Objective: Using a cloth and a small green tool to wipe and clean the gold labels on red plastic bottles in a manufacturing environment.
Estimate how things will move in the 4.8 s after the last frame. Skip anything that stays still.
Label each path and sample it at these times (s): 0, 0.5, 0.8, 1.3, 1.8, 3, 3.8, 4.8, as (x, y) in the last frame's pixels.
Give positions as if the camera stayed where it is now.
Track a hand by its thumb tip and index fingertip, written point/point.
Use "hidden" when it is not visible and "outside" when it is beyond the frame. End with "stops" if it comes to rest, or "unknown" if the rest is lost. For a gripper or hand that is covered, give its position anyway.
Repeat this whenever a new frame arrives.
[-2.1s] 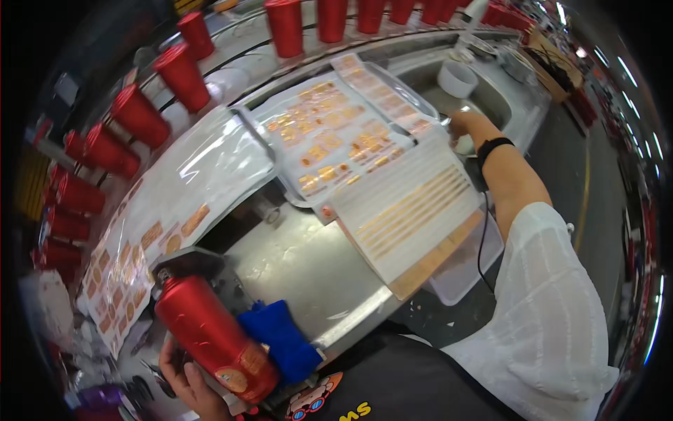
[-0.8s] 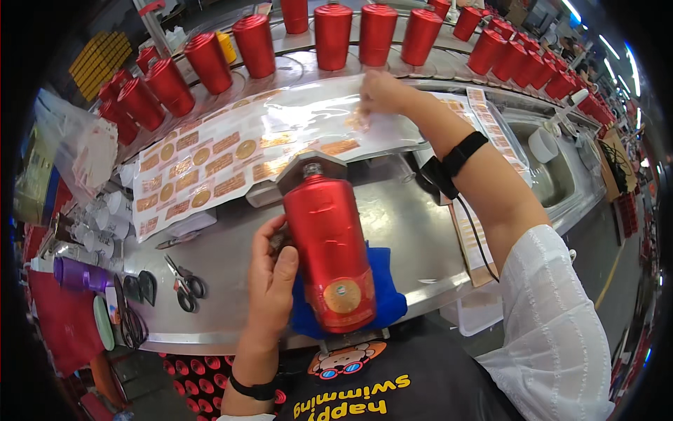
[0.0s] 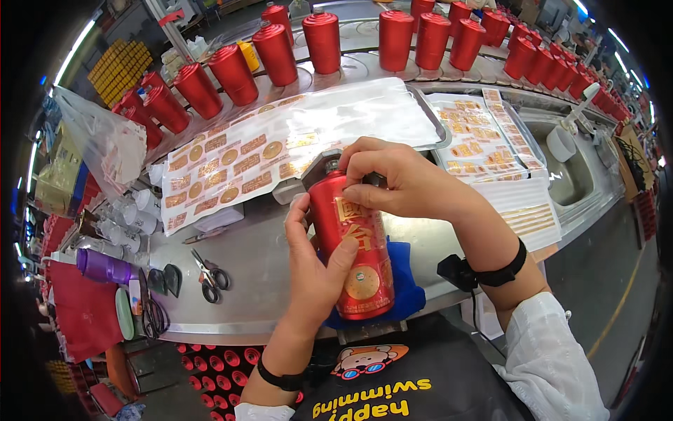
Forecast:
gold Chinese character decal: (352, 222) (348, 229) (347, 230) (346, 231) (344, 233) (336, 231) (331, 232) (341, 227)
left hand: (353, 239)/(308, 197) (350, 249)/(305, 203) (350, 250)/(303, 203) (352, 248)/(303, 201) (351, 251)/(304, 204) (340, 244)/(296, 199) (336, 243)/(293, 199) (332, 236)/(303, 199)
right hand: (352, 198)/(356, 190) (345, 197)/(354, 188) (343, 198)/(353, 187) (342, 198)/(351, 186) (340, 199)/(351, 187) (368, 242)/(366, 195) (361, 249)/(361, 200) (366, 242)/(368, 197)

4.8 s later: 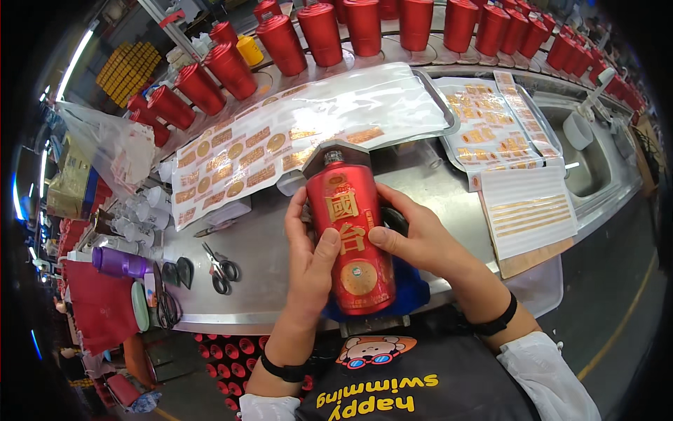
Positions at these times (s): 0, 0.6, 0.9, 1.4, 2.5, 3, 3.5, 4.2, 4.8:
gold Chinese character decal: (346, 219) (351, 221) (351, 220) (352, 223) (354, 222) (353, 221) (348, 220) (347, 210) (346, 194)
green plastic scraper: (393, 220) (395, 223) (395, 221) (395, 223) (397, 222) (396, 221) (394, 217) (399, 222) (375, 139)
small grey wiping cloth: hidden hidden hidden hidden hidden hidden hidden (358, 239) (349, 207)
left hand: (334, 229)/(308, 190) (342, 211)/(312, 179) (333, 198)/(315, 176) (334, 178)/(328, 171) (328, 196)/(323, 174) (331, 196)/(324, 174) (334, 220)/(312, 181) (383, 296)/(374, 239) (367, 250)/(367, 205)
right hand: (369, 235)/(375, 187) (364, 245)/(378, 185) (365, 244)/(378, 184) (366, 246)/(377, 185) (370, 244)/(379, 182) (371, 239)/(380, 183) (377, 222)/(376, 184) (377, 238)/(381, 186) (363, 133)/(360, 114)

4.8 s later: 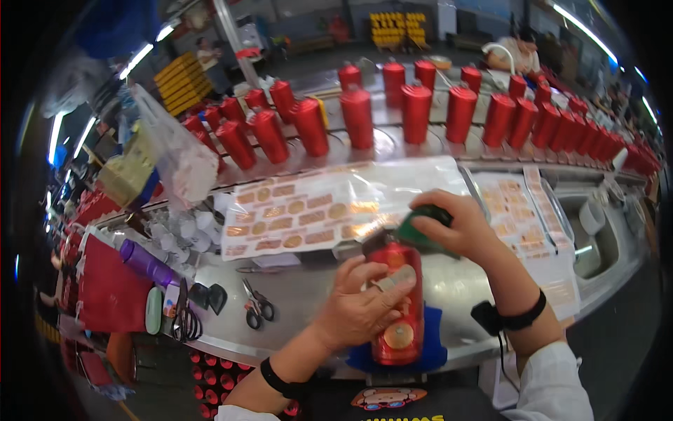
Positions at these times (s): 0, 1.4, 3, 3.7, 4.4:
gold Chinese character decal: (395, 269) (396, 289) (396, 291) (394, 288) (388, 281)
green plastic scraper: (425, 228) (410, 241) (390, 250) (392, 242) (447, 306)
small grey wiping cloth: (395, 280) (379, 264) (350, 316) stops
left hand: (404, 315)/(410, 280) (382, 313)/(367, 256) (393, 354)/(367, 308) stops
right hand: (417, 223)/(416, 206) (402, 230)/(405, 226) (394, 252)/(395, 240) (396, 247)/(400, 236) (440, 312)/(443, 297)

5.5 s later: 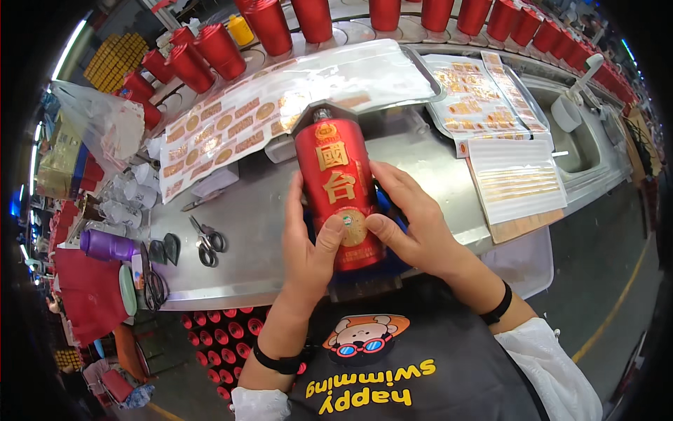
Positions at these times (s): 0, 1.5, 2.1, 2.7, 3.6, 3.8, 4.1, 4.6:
gold Chinese character decal: (335, 168) (334, 169) (334, 169) (333, 167) (344, 166) (345, 166) (355, 162) (360, 162)
green plastic scraper: hidden hidden (399, 216) (410, 234) (423, 238) (368, 267) (364, 279) (410, 237)
small grey wiping cloth: hidden (292, 189) (293, 188) (292, 189) (298, 219) (299, 216) (301, 209) (305, 202)
left hand: (338, 216)/(302, 176) (359, 240)/(301, 180) (358, 234)/(303, 179) (353, 239)/(299, 180) (352, 267)/(309, 200) (360, 261)/(308, 201) (354, 258)/(315, 198) (364, 259)/(323, 198)
right hand: (368, 223)/(375, 164) (372, 236)/(374, 172) (389, 251)/(371, 224) (395, 269)/(379, 248) (405, 249)/(389, 230) (394, 275)/(378, 263) (392, 290)/(378, 283) (401, 263)/(394, 247)

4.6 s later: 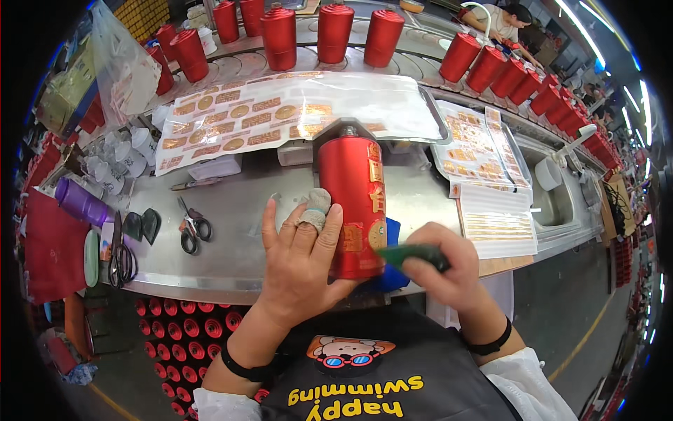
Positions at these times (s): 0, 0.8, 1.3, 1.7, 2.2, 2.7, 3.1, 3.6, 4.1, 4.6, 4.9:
green plastic scraper: (412, 256) (412, 242) (410, 242) (420, 220) hidden hidden hidden hidden hidden hidden hidden
small grey wiping cloth: (316, 207) hidden hidden hidden (308, 191) (308, 189) (309, 204) (314, 222) (304, 217) (323, 223) (337, 228)
left hand: (358, 273)/(337, 206) (354, 226)/(319, 182) (353, 225)/(322, 179) (332, 226)/(319, 186) (335, 228)/(329, 188) (351, 236)/(328, 189) (331, 233)/(319, 196) (322, 247)/(314, 215) (345, 236)/(324, 201) (338, 231)/(329, 202) (377, 281)/(348, 226)
right hand: (399, 278)/(397, 263) (409, 239)/(409, 222) (407, 236)/(409, 218) (412, 231)/(411, 202) (366, 244)/(393, 187) (365, 237)/(394, 181) stops

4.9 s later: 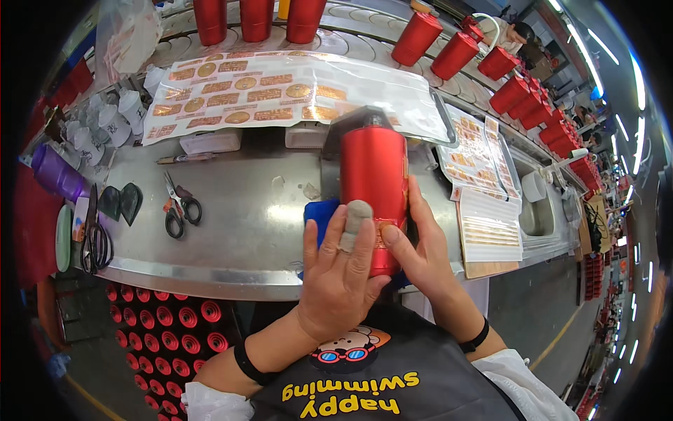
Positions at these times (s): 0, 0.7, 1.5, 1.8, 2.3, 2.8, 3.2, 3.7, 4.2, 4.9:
gold Chinese character decal: hidden (401, 178) (396, 163) hidden hidden hidden (397, 179) (395, 179) (392, 179) (339, 178)
green plastic scraper: hidden hidden (416, 187) (381, 206) (381, 296) (379, 252) (437, 236) (408, 240) (406, 241) (423, 225)
small grey wiping cloth: (355, 223) (341, 220) (359, 256) (330, 225) (336, 215) (331, 215) (326, 217) (377, 251) (342, 240) hidden
left hand: (391, 280)/(369, 223) (370, 268)/(352, 217) (353, 279)/(370, 253) (357, 269)/(320, 213) (368, 269)/(325, 205) (369, 269)/(324, 206) (363, 270)/(322, 206) (379, 291)/(386, 253) (356, 282)/(359, 244) (363, 272)/(329, 208)
right hand: (381, 231)/(410, 178) (401, 221)/(407, 182) (408, 210)/(413, 190) (408, 226)/(408, 213) (392, 278)/(386, 267) (406, 278)/(397, 265) (421, 252)/(427, 235) (411, 232)/(411, 223) (407, 232)/(408, 223) (423, 228)/(422, 199)

